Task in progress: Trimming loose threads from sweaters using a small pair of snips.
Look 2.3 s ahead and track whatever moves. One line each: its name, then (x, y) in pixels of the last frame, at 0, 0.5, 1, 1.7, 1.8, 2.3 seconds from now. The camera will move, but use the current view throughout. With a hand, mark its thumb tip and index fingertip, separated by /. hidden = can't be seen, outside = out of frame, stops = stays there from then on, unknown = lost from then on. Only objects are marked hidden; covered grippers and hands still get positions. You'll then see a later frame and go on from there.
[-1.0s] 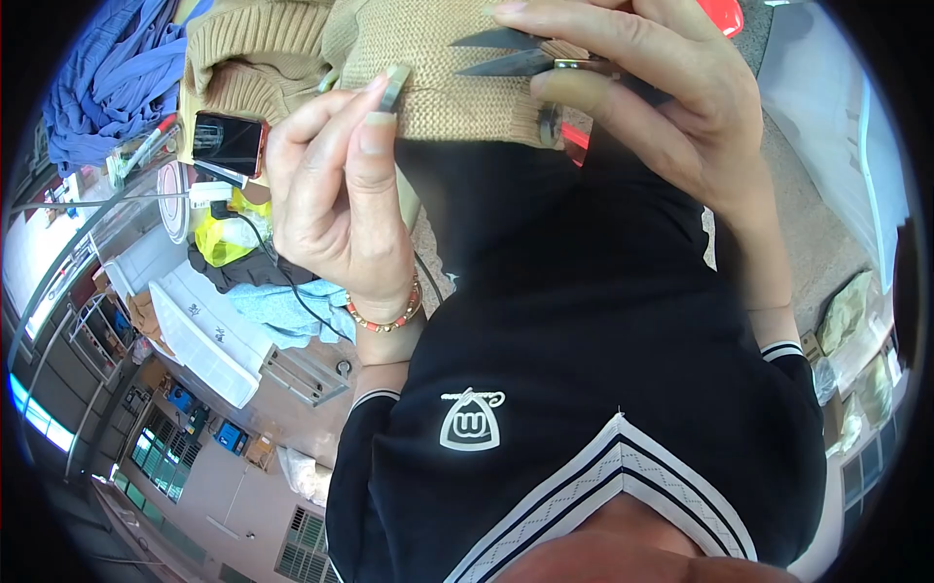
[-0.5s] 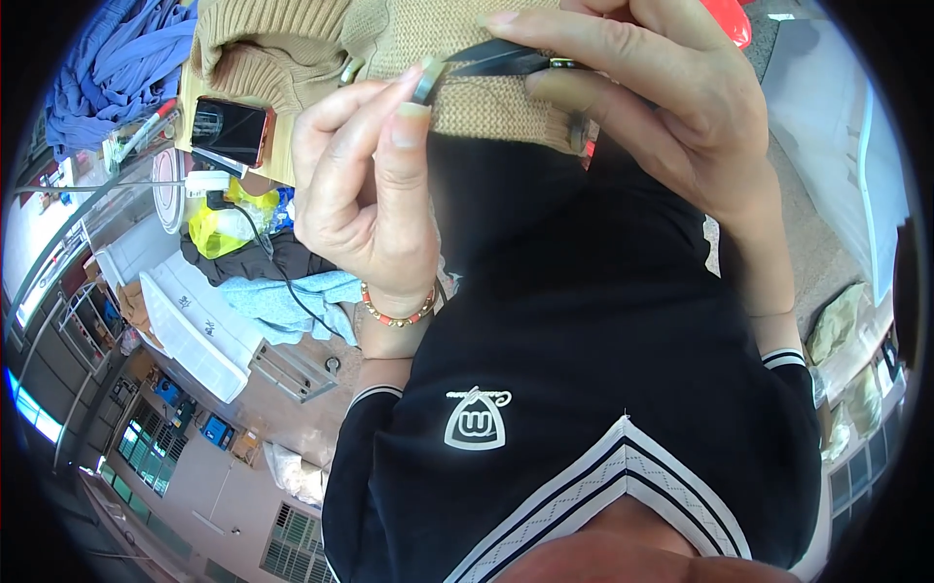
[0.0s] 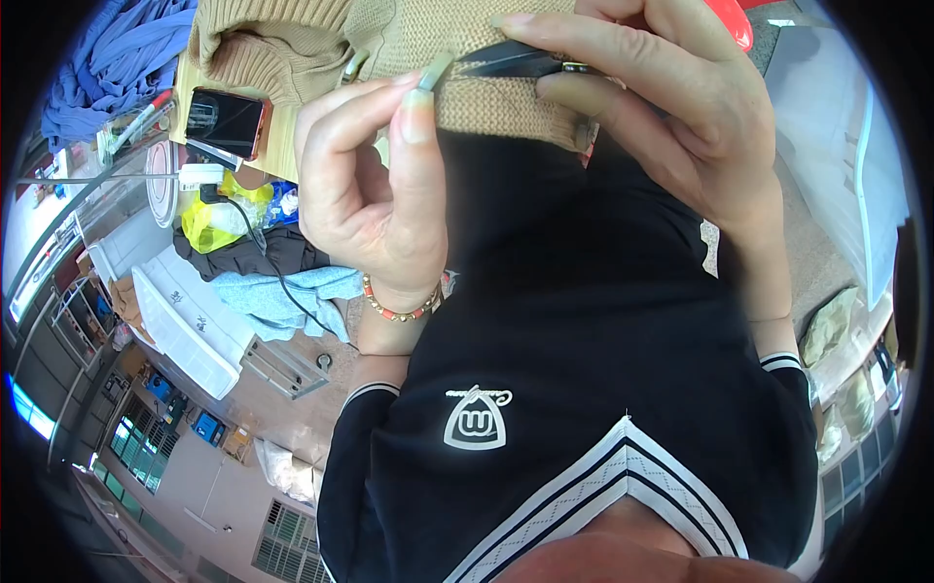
black thread snips: (537, 63) (533, 62) (511, 60) (482, 56) (514, 35) hidden
tan knitted sweater with buttons: (416, 47) (413, 44) (413, 43) (400, 49) (416, 38) (436, 68)
left hand: (418, 101)/(402, 82) (419, 95)/(399, 78) (415, 102)/(395, 85) (407, 94)/(397, 82) (395, 90)/(386, 78) (324, 95)/(288, 81)
right hand: (580, 87)/(531, 23) (576, 86)/(527, 26) (554, 68)/(524, 22) (526, 50)/(523, 8) (551, 55)/outside (649, 46)/outside

